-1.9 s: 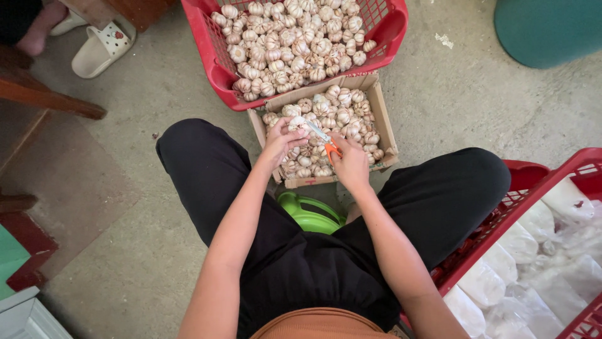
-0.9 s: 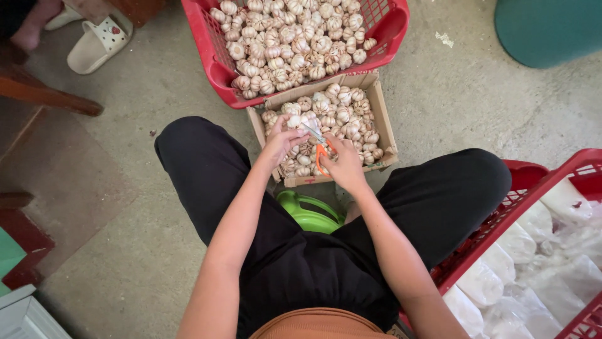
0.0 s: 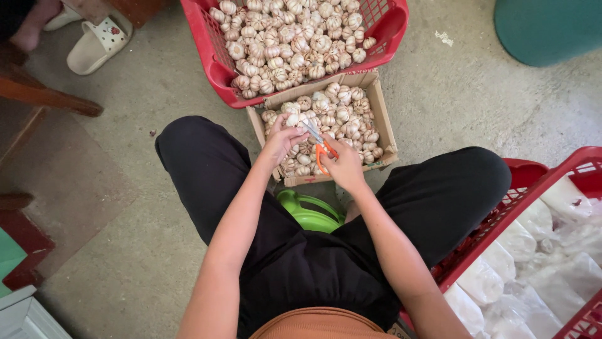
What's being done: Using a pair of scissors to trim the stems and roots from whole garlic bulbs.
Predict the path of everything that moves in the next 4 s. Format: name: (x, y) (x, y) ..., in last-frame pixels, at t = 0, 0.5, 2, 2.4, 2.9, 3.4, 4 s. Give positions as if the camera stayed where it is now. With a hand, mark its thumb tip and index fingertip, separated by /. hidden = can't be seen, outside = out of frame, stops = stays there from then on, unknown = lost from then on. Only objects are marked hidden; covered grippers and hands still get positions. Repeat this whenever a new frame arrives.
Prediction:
right hand: (323, 155)/(324, 135) (328, 152)/(326, 131) (334, 153)/(338, 134) (329, 155)/(326, 132) (334, 151)/(331, 129) stops

